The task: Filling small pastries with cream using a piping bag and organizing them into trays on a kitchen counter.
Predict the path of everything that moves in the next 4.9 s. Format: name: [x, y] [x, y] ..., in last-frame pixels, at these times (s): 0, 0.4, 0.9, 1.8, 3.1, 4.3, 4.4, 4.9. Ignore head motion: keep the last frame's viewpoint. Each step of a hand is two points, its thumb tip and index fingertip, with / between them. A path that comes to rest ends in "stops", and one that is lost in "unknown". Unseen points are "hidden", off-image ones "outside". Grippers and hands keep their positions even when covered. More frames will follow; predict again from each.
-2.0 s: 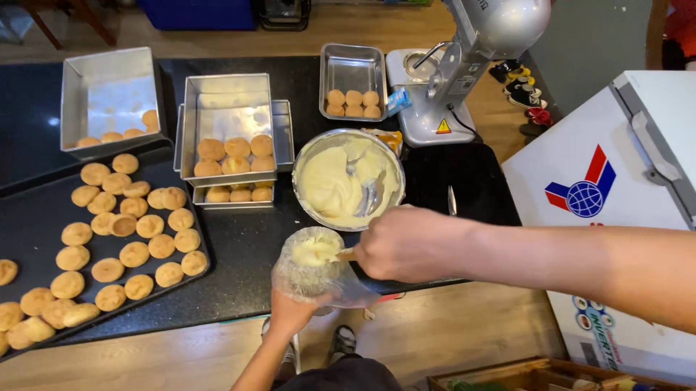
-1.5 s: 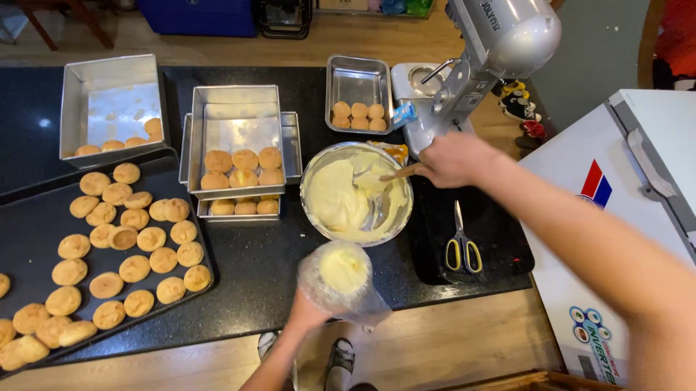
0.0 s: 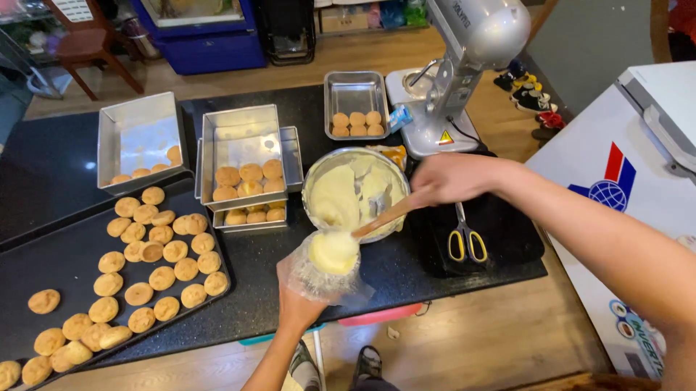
wooden-handled spatula: [383, 219] [350, 260] [396, 183] [400, 212] [402, 193] [399, 209] stops
plastic piping bag: [328, 264] [324, 282] [341, 276] [316, 271] [336, 296] [328, 279] [326, 278] [317, 273]
clear plastic cup: [324, 272] [317, 286] [332, 280] [314, 281] [334, 300] [325, 285] stops
left hand: [345, 280]/[322, 253] [354, 312]/[334, 279] [349, 297]/[330, 245] [336, 297]/[309, 254] [345, 319]/[322, 276] [286, 268]/[298, 261] [285, 263]/[298, 254] [256, 275]/[271, 264]
right hand: [408, 201]/[430, 203] [390, 253]/[389, 250] [403, 184]/[422, 182] [435, 217]/[448, 232] [427, 196]/[440, 203] [370, 248]/[360, 249] [367, 242]/[358, 245] [386, 231]/[388, 222]

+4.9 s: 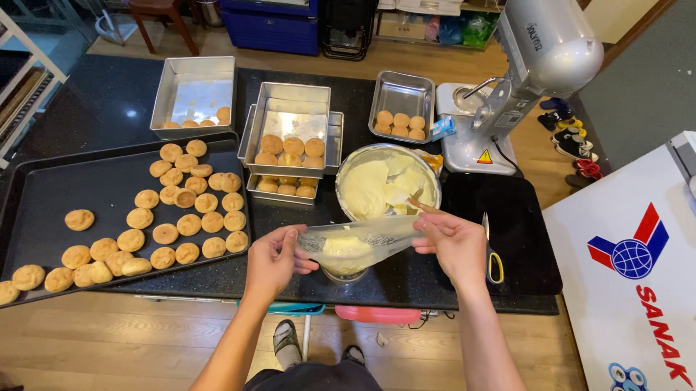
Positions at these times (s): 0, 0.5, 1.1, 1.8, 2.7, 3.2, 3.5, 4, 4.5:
white paper tissue: hidden hidden hidden hidden hidden hidden hidden [424, 271] [395, 306]
left hand: [290, 234]/[305, 229] [307, 242]/[304, 232] [345, 231]/[343, 217] [352, 232]/[347, 217] [333, 234]/[331, 229] [316, 246]/[300, 214] [314, 240]/[297, 216] [373, 280]/[359, 249] [398, 300]/[403, 256]
right hand: [421, 223]/[423, 216] [429, 238]/[430, 230] [401, 229]/[411, 212] [371, 210]/[373, 211] [366, 210]/[366, 209] [466, 216]/[458, 218] [422, 228]/[430, 230] [428, 274]/[429, 268] [409, 304]/[391, 302]

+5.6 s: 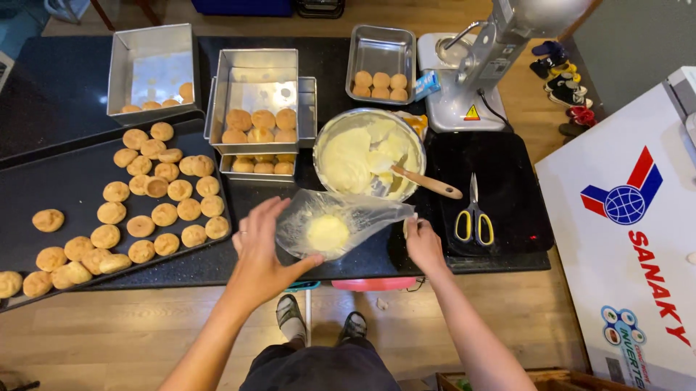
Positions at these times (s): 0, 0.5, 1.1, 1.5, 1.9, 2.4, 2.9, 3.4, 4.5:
plastic piping bag: [329, 226] [321, 226] [233, 125] [256, 85] [308, 97] [336, 121] [376, 98] [386, 125] [427, 145]
white paper tissue: [411, 223] [404, 223] [397, 223] stops
left hand: [321, 265]/[291, 200] [277, 229]/[281, 228] [132, 80]/[141, 86] [307, 10]/outside [385, 25]/[356, 11] [414, 94]/[388, 73] [366, 54]/[351, 53] [418, 77]/[408, 61] [410, 160]/[414, 116]
right hand: [413, 216]/[420, 222] [371, 228]/[370, 213] [311, 46]/[320, 83] outside [307, 62]/[307, 48] [327, 66]/[336, 68] [379, 64]/[367, 77] [362, 73]/[368, 77] [464, 125]/[437, 110]

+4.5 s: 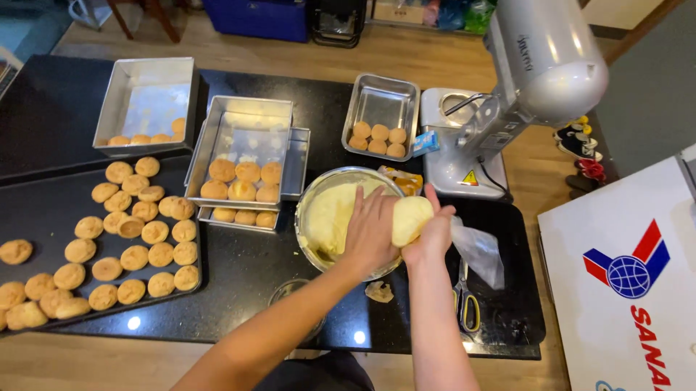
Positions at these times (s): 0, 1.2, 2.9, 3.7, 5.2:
plastic piping bag: [412, 220] hidden [441, 242] [397, 250] [391, 233]
small round pastry: hidden hidden hidden [161, 230] [305, 205]
small round pastry: outside outside [71, 305] [89, 302] [89, 302]
left hand: [390, 239]/[397, 196] [35, 307]/[12, 303] [109, 274]/[103, 260] [160, 227]/[151, 220] [306, 223]/[300, 190]

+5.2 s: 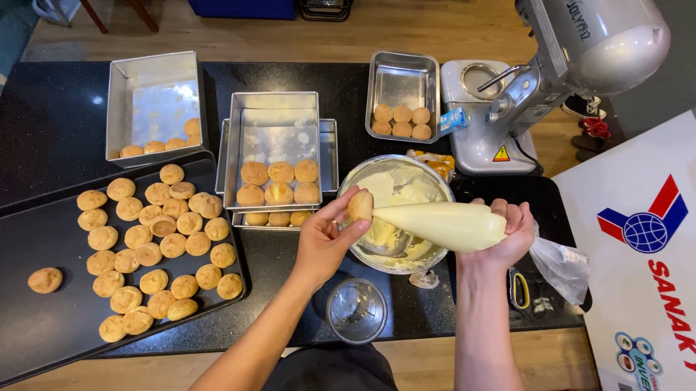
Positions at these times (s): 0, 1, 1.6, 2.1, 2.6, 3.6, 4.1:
plastic piping bag: [448, 225] [448, 224] [441, 232] [453, 242] [467, 251] [482, 230] [473, 222]
small round pastry: [360, 205] [364, 205] [362, 212] [366, 221] [357, 252] [305, 150] [305, 150]
left hand: [366, 225]/[353, 190] [369, 224]/[357, 190] [369, 228]/[358, 199] [372, 240]/[367, 209] [344, 264]/[360, 243] [187, 229]/[190, 231] [218, 273]/[215, 266]
right hand: [526, 205]/[509, 235] [518, 203]/[506, 232] [509, 211]/[496, 238] [527, 231]/[510, 254] [541, 244]/[523, 265] [534, 227]/[525, 231] [507, 216]/[493, 211]

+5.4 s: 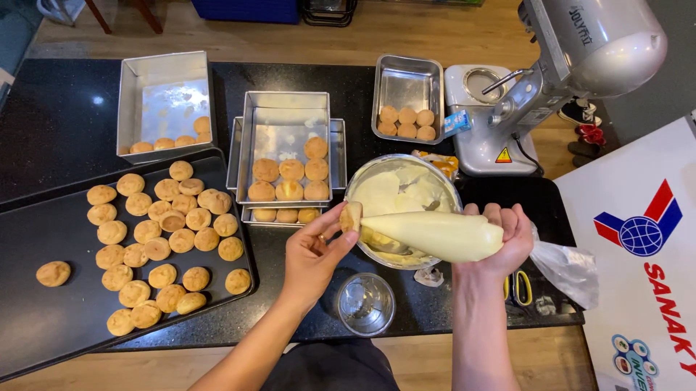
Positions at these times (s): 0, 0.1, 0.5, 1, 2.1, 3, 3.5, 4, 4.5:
plastic piping bag: [440, 235] [440, 232] [436, 222] [438, 223] [459, 236] [479, 246] [478, 235] [476, 217] [467, 213]
small round pastry: [350, 217] [351, 215] [353, 207] [356, 207] [359, 218] [302, 161] [293, 145] stops
left hand: [355, 237]/[341, 205] [356, 235]/[343, 204] [358, 222]/[348, 194] [361, 223]/[349, 194] [369, 233]/[362, 204] [314, 180]/[308, 150] [288, 133]/[278, 148] [217, 238]/[206, 228] [214, 231]/[208, 225]
right hand: [517, 206]/[506, 242] [514, 202]/[504, 238] [505, 193]/[498, 225] [502, 196]/[495, 227] [529, 226]/[516, 249] [547, 245]/[533, 266] [535, 234]/[534, 251] [526, 209]/[523, 222] [510, 203]/[505, 213]

